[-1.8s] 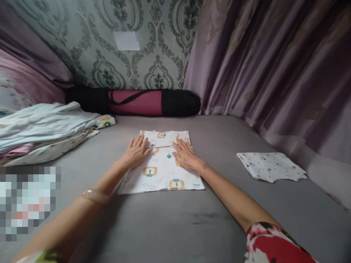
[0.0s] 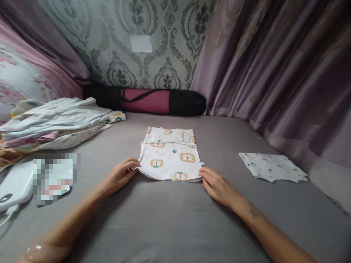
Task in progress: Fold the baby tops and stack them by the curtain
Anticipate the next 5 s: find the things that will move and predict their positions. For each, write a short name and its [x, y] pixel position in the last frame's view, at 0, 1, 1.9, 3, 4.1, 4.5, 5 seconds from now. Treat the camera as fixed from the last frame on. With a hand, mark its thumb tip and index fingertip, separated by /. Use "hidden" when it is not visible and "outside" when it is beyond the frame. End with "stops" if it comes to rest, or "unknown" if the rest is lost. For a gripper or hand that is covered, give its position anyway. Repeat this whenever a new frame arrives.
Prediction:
white baby top with lion print: [170, 155] [171, 142] [172, 139] stops
left hand: [138, 169]/[141, 169] [145, 131]/[144, 138] [150, 128]/[148, 131] [147, 146]/[143, 148] [168, 139]/[168, 131] [168, 140]/[167, 132] [170, 133]/[171, 126]
right hand: [204, 179]/[196, 179] [197, 135]/[196, 134] [193, 130]/[195, 132] [195, 147]/[196, 150] [170, 137]/[170, 130] [170, 140]/[168, 132] [173, 134]/[172, 126]

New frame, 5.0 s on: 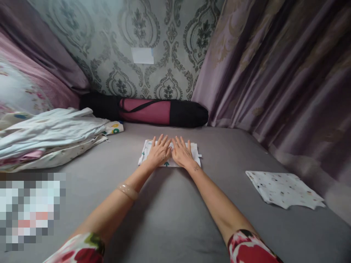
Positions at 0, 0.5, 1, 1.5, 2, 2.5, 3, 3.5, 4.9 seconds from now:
left hand: [169, 148]/[170, 140] [169, 153]/[169, 145] [160, 151]/[156, 143] [153, 151]/[150, 145] [144, 155]/[145, 148] [142, 154]/[145, 149] [142, 153]/[143, 149] [139, 153]/[141, 148] [135, 151]/[137, 146]
right hand: [173, 149]/[172, 139] [172, 153]/[171, 144] [177, 152]/[179, 144] [185, 152]/[188, 145] [185, 151]/[188, 144] [177, 150]/[180, 143] [168, 149]/[171, 142] [159, 149]/[163, 141] [138, 150]/[144, 142]

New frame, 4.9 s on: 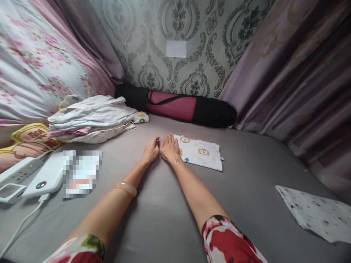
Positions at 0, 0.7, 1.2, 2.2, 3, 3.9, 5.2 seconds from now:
white baby top with lion print: [191, 151] [190, 151] [191, 151] [204, 173] [200, 180] [196, 179] [196, 179]
left hand: [158, 142]/[161, 138] [172, 138]/[172, 134] [172, 139]/[174, 137] [170, 160]/[174, 157] [185, 170]/[186, 167] [170, 164]/[172, 156] [160, 156]/[164, 151]
right hand: [162, 142]/[167, 135] [209, 144]/[207, 143] [209, 147]/[209, 145] [236, 180]/[227, 176] [209, 172]/[210, 160] [197, 171]/[200, 160] [166, 164]/[170, 153]

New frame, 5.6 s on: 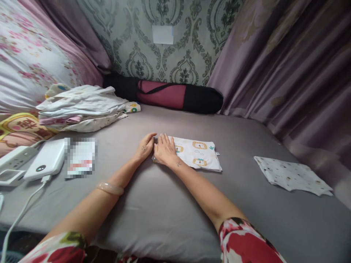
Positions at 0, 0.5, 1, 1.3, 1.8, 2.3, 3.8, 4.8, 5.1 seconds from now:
white baby top with lion print: [186, 153] [186, 153] [186, 153] [186, 153] [186, 153] [186, 153] [188, 154] [308, 173] [305, 173]
left hand: [154, 138]/[157, 135] [154, 136]/[157, 135] [181, 151]/[181, 143] [180, 150]/[179, 142] [177, 148]/[174, 141] [170, 146]/[167, 140] [168, 145]/[161, 146] [281, 157]/[278, 160] [280, 162]/[278, 164]
right hand: [155, 144]/[159, 136] [160, 143]/[161, 136] [183, 150]/[184, 142] [184, 149]/[185, 142] [193, 149]/[195, 142] [200, 150]/[203, 144] [214, 159]/[217, 163] outside/[346, 176] outside/[348, 174]

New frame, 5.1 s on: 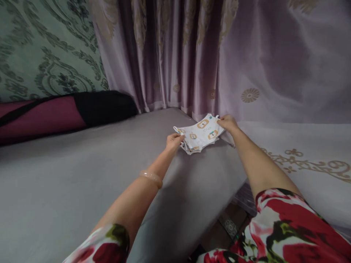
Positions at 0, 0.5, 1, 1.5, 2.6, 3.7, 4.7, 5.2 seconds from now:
white baby top with lion print: [199, 135] [196, 137] [194, 137] [186, 143] stops
pale pink long-sleeved baby top: outside outside outside outside outside outside outside [74, 124]
left hand: [185, 136]/[184, 138] [183, 141]/[180, 144] [180, 145]/[179, 145] [180, 147]/[180, 146] outside unknown
right hand: [218, 123]/[217, 122] [216, 127]/[216, 127] [204, 129]/[206, 129] [190, 134]/[192, 130] [150, 147]/[153, 139] [85, 191]/[91, 174] [83, 192]/[88, 177] [78, 175]/[75, 173]

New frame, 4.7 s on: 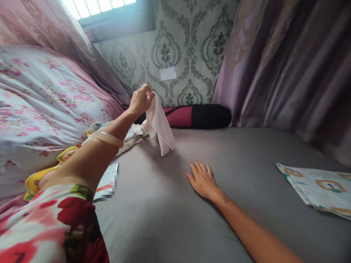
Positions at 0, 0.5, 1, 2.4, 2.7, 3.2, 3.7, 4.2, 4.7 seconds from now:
pale pink long-sleeved baby top: [158, 123] [191, 125] [208, 131] [205, 165] [205, 166] [206, 157] [199, 145] [197, 142] [199, 124]
left hand: [153, 95]/[151, 92] [185, 90]/[186, 82] [212, 91]/[211, 86] [185, 149]/[185, 147] [185, 149]/[184, 149] [179, 136]/[179, 139] [173, 107]/[171, 108] [174, 104]/[173, 107] [173, 91]/[171, 96]
right hand: [189, 174]/[190, 165] [195, 162]/[192, 159] [217, 143]/[216, 137] [226, 149]/[224, 148] [224, 152]/[223, 150] [226, 139]/[226, 142] [234, 108]/[235, 113] [236, 106]/[237, 108] [232, 94]/[235, 96]

